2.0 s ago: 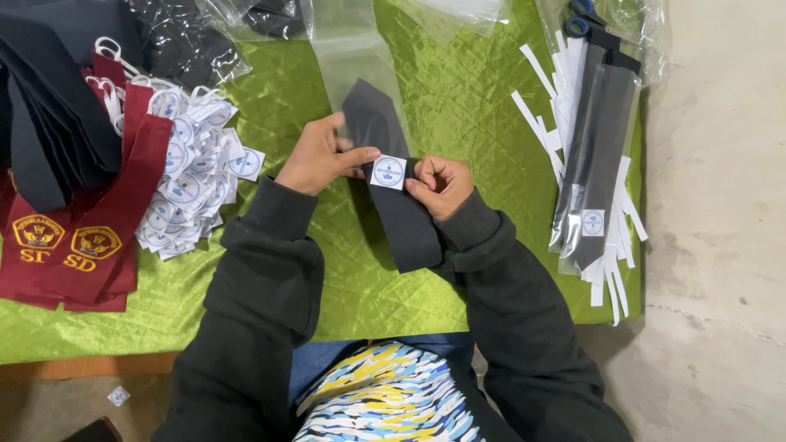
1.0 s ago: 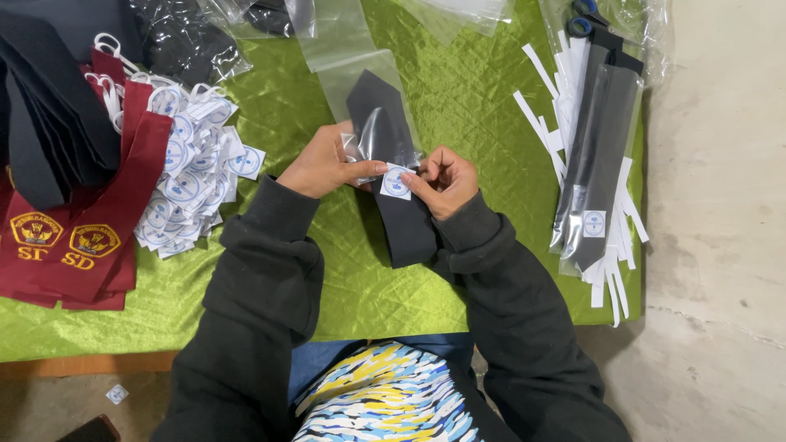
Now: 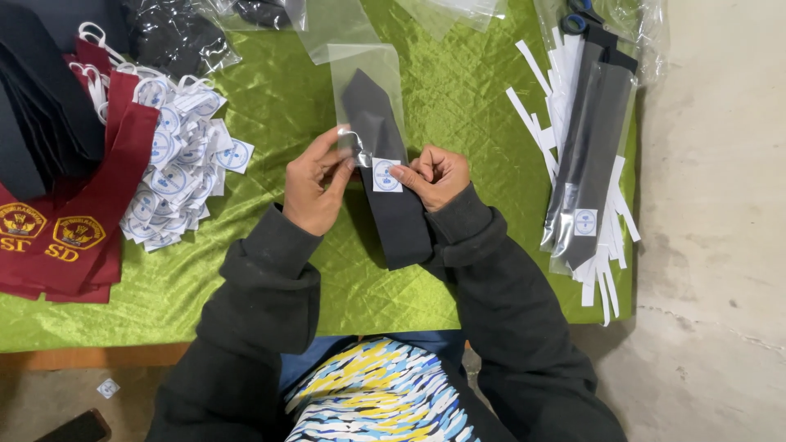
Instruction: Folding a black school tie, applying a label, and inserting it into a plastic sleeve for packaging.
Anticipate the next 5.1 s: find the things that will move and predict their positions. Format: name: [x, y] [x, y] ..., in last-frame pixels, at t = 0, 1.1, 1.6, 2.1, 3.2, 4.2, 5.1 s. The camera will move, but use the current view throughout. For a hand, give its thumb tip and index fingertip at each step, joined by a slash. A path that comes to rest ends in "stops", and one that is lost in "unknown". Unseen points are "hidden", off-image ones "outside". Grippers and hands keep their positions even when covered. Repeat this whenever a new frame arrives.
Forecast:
folded black tie: [384, 169] [385, 171] [388, 176] [386, 178] [370, 171] [363, 159] [369, 163]
white square label with blue logo: [387, 176] [394, 176] [393, 172] [390, 175] [377, 162] [381, 172] [379, 176]
clear plastic sleeve: [366, 76] [346, 73] [341, 82] [343, 84] [324, 78] [320, 77] [339, 83]
left hand: [350, 162]/[346, 125] [343, 162]/[341, 131] [362, 172]/[356, 124] [360, 187]/[356, 121] [357, 156]/[332, 119] [367, 159]/[345, 118] [370, 153]/[358, 126]
right hand: [395, 166]/[431, 182] [398, 166]/[432, 181] [396, 163]/[416, 161] [392, 167]/[399, 144] [386, 180]/[403, 174] [393, 175]/[400, 168] [381, 177]/[402, 190]

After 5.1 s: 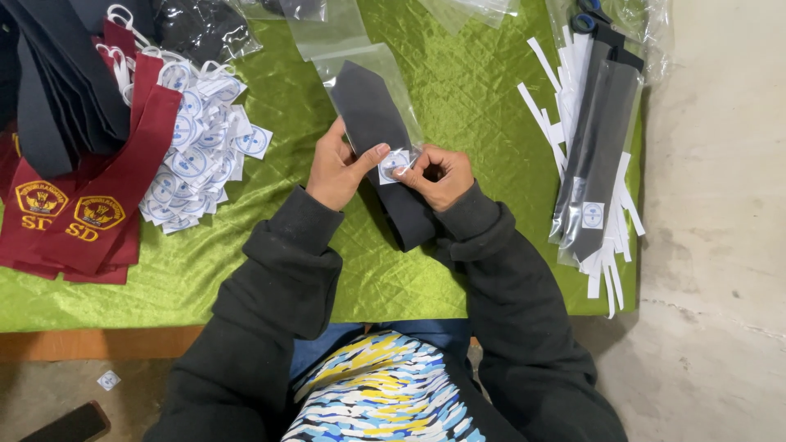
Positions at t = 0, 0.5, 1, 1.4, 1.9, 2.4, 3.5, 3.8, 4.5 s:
folded black tie: [384, 153] [379, 142] [370, 137] [385, 150] [367, 141] [364, 141] [381, 180] [384, 203] [387, 209]
white square label with blue logo: [394, 166] [391, 169] [381, 167] [391, 181] [372, 171] [372, 129] [380, 160] [381, 184] [386, 191]
clear plastic sleeve: [359, 74] [354, 67] [342, 64] [367, 68] [340, 67] [337, 70] [357, 87] [362, 98] [347, 123]
left hand: [387, 143]/[375, 116] [380, 152]/[365, 120] [365, 127]/[359, 109] [371, 130]/[374, 113] [339, 125]/[335, 108] [347, 112]/[358, 115] [366, 150]/[363, 128] [380, 186]/[360, 153] [388, 197]/[375, 176]
right hand: [396, 167]/[416, 181] [401, 170]/[427, 176] [398, 182]/[423, 185] [402, 165]/[422, 178] [382, 197]/[374, 187] [376, 186]/[371, 145] [399, 236]/[410, 194] [400, 254]/[400, 220] [422, 235]/[417, 202]

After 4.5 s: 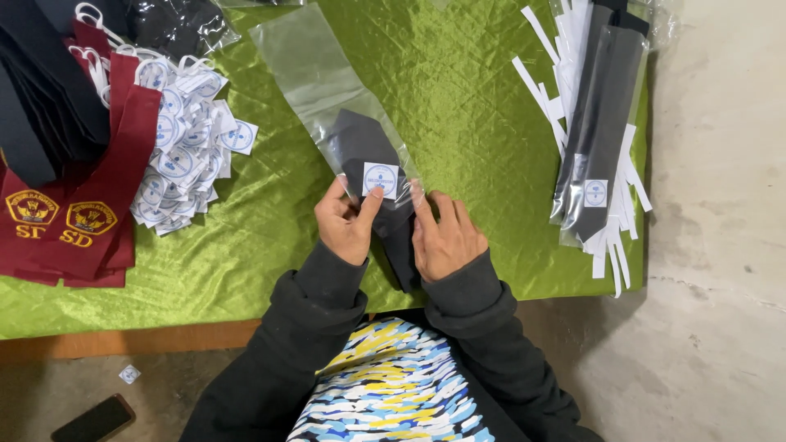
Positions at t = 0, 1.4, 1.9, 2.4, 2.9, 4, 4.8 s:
folded black tie: [382, 199] [381, 168] [383, 180] [372, 163] [373, 143] [379, 113] [385, 130]
white square label with blue logo: [379, 180] [380, 148] [378, 158] [363, 136] [362, 111] [373, 80] [371, 98]
clear plastic sleeve: [335, 113] [370, 111] [368, 126] [356, 127] [364, 131] [378, 121] [384, 130]
left hand: [382, 187]/[367, 166] [384, 192]/[365, 159] [377, 215]/[365, 181] [382, 217]/[359, 178] [387, 221]/[371, 183] [389, 221]/[354, 174] [386, 212]/[349, 169]
right hand: [419, 224]/[412, 190] [418, 233]/[427, 238] [418, 243]/[431, 255] [410, 253]/[422, 246] [408, 234]/[426, 231] [418, 240]/[435, 225] [424, 226]/[440, 208]

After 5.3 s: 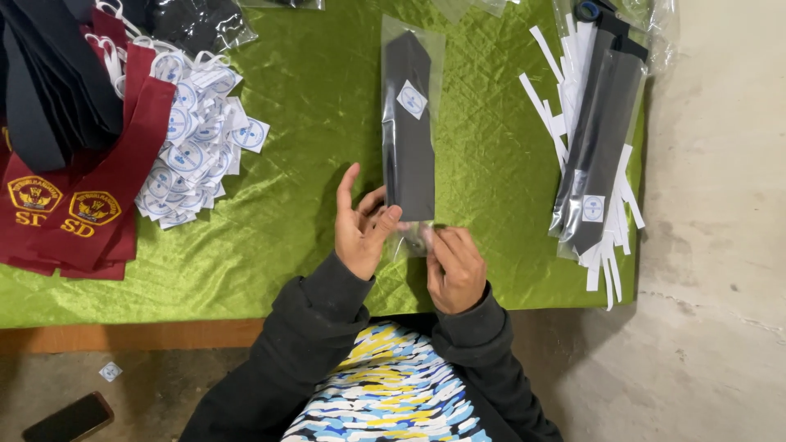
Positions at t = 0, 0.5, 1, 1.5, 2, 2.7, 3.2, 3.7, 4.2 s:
folded black tie: [409, 129] [405, 137] [402, 209] [425, 165] [387, 152] [395, 109] [383, 101] [383, 104] [383, 108]
white square label with blue logo: [411, 99] [402, 108] [365, 205] [394, 214] [392, 192] [397, 157] [383, 147] [381, 149] [380, 153]
clear plastic sleeve: [410, 135] [405, 144] [406, 209] [440, 145] [390, 132] [395, 101] [384, 97] stops
left hand: [394, 210]/[354, 167] [410, 222]/[355, 166] [396, 217]/[368, 161] [420, 173]/[407, 151] [385, 95]/[393, 94] [386, 117]/[375, 69] [377, 117]/[358, 56] [381, 118]/[359, 47] [383, 115]/[357, 49]
right hand: [434, 242]/[424, 226] [426, 236]/[446, 196] [484, 232]/[472, 224] [602, 85]/[560, 25] [406, 117]/[410, 98] [415, 103]/[414, 80] [393, 130]/[401, 103] [394, 124]/[389, 105] [391, 126]/[389, 95]

